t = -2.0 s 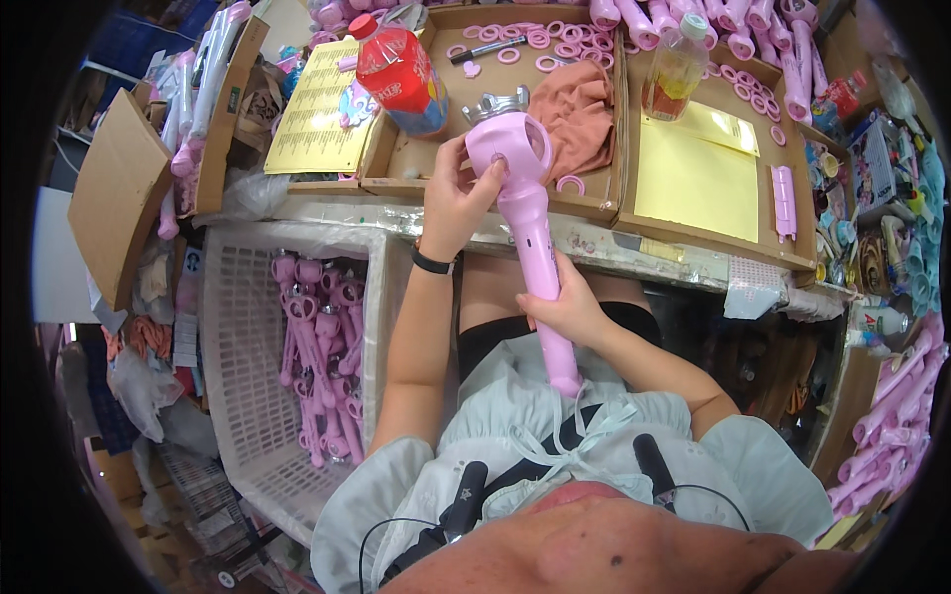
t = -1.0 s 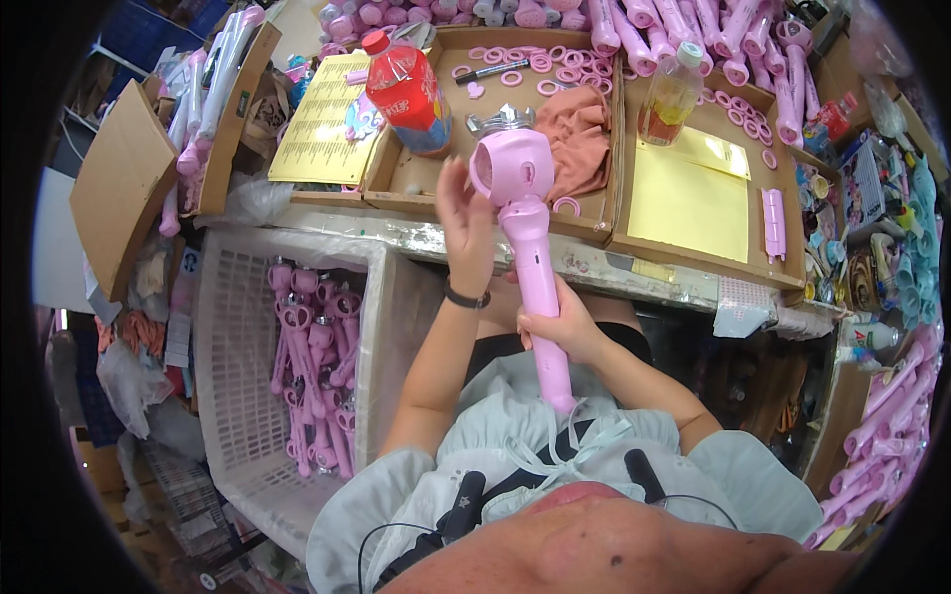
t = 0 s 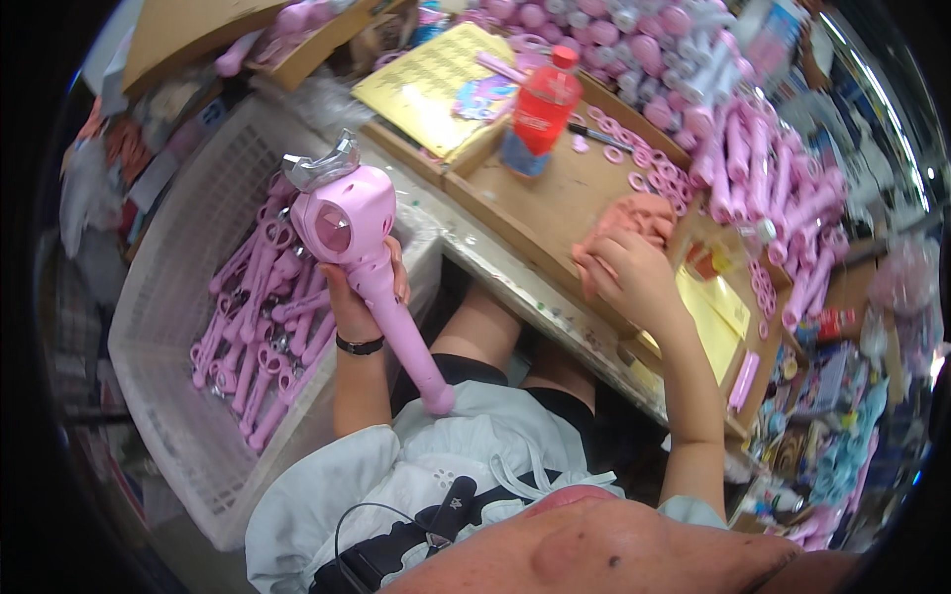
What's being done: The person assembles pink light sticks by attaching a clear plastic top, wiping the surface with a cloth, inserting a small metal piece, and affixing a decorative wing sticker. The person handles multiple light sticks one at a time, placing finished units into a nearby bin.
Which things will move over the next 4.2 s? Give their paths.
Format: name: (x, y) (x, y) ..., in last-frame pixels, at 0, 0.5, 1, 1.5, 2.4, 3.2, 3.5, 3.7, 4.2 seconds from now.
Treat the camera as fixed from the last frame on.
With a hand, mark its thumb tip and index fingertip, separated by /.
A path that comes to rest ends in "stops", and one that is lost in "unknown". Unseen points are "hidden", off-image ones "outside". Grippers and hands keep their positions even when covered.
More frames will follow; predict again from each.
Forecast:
pink light stick with silver crown: (377, 285) (369, 283) (420, 284) (528, 295) (522, 293) (448, 284) (408, 292) (404, 292) (496, 274)
blue and purple decorative wing: (484, 99) (487, 82) (474, 255) (668, 306) (658, 293) (565, 215) (483, 100) (429, 102) (429, 102)
left hand: (316, 267)/(395, 255) (310, 282)/(391, 240) (361, 264)/(449, 254) (497, 258)/(548, 276) (509, 260)/(541, 290) (420, 256)/(464, 265) (425, 306)/(409, 260) (424, 309)/(413, 267) (512, 279)/(513, 239)
right hand: (590, 262)/(596, 256) (467, 110)/(465, 101) (488, 268)/(482, 235) (590, 296)/(572, 304) (604, 315)/(591, 333) (498, 257)/(495, 285) (467, 162)/(478, 179) (470, 197)/(475, 209) (474, 398)/(478, 356)

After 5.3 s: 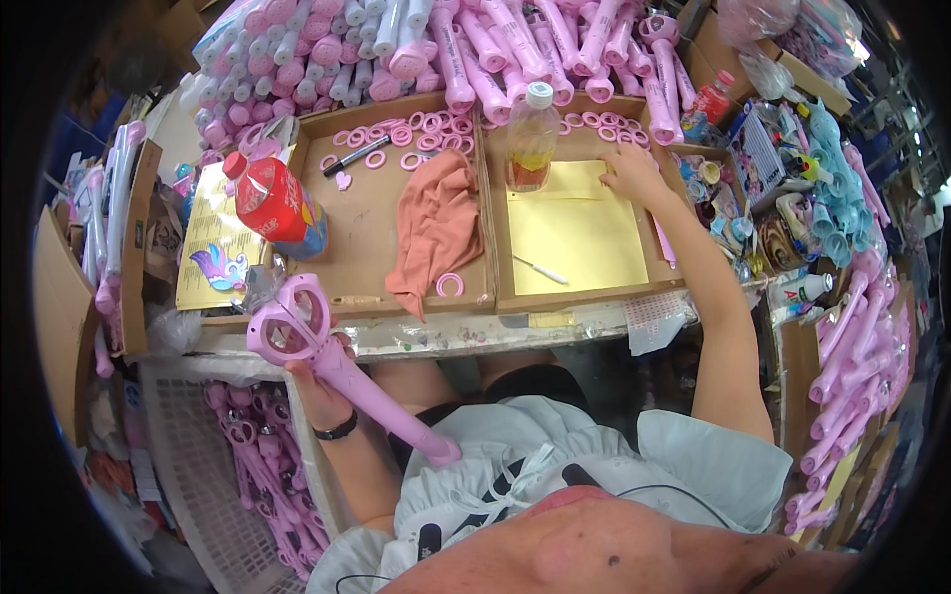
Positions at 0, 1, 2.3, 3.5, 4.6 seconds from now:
pink light stick with silver crown: (345, 374) (341, 379) (340, 381) (342, 383) (356, 351)
left hand: (282, 368)/(303, 315) (281, 374)/(300, 324) (280, 376)/(298, 326) (281, 375)/(298, 326) (294, 413)/(299, 359)
right hand: (605, 181)/(604, 154) (608, 178)/(602, 164) (609, 178)/(599, 161) (611, 180)/(607, 161) (642, 132)/(649, 128)

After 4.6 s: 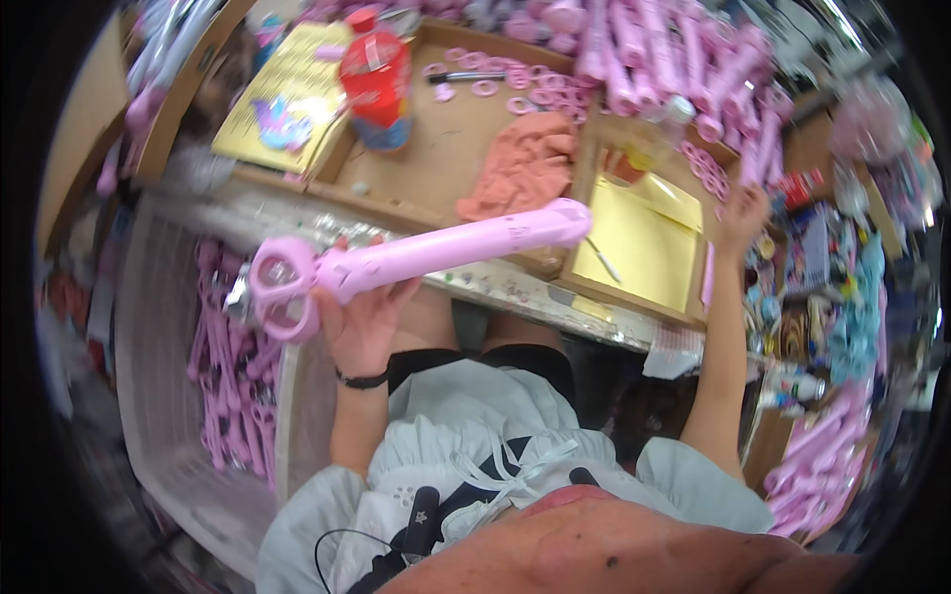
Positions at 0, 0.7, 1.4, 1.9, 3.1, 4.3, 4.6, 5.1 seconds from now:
pink light stick with silver crown: (401, 260) (421, 284) (422, 282) (423, 281) (429, 294) (425, 186) (447, 184) (432, 207)
clear label sticker with black text: hidden (506, 268) (499, 271) (497, 270) (502, 276) (458, 281) (463, 259) hidden
left hand: (306, 300)/(335, 245) (366, 304)/(385, 257) (362, 300)/(387, 255) (363, 299)/(388, 255) (367, 324)/(385, 264) (419, 210)/(494, 201) (458, 251)/(448, 210) (482, 273)/(462, 229)
right hand: (732, 183)/(738, 183) (528, 268)/(538, 268) (519, 274)/(531, 271) (518, 274)/(530, 271) (506, 278)/(538, 263) (451, 383)/(448, 339) (455, 350)/(465, 315) (468, 367)/(463, 330)

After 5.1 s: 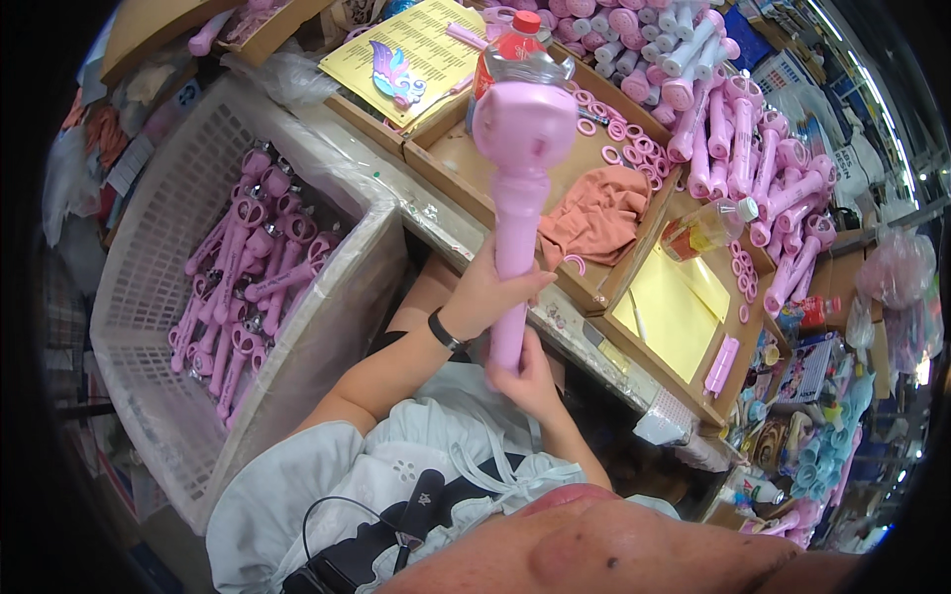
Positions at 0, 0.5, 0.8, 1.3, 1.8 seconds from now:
pink light stick with silver crown: (517, 211) (536, 249) (522, 251) (527, 259) (705, 212)
left hand: (546, 285)/(538, 241) (528, 277)/(516, 226) (526, 274)/(506, 219) (528, 283)/(503, 210) (525, 216)/(535, 191)
right hand: (488, 367)/(495, 333) (495, 381)/(488, 348) (487, 380)/(488, 348) (488, 390)/(489, 360) (626, 373)/(633, 324)

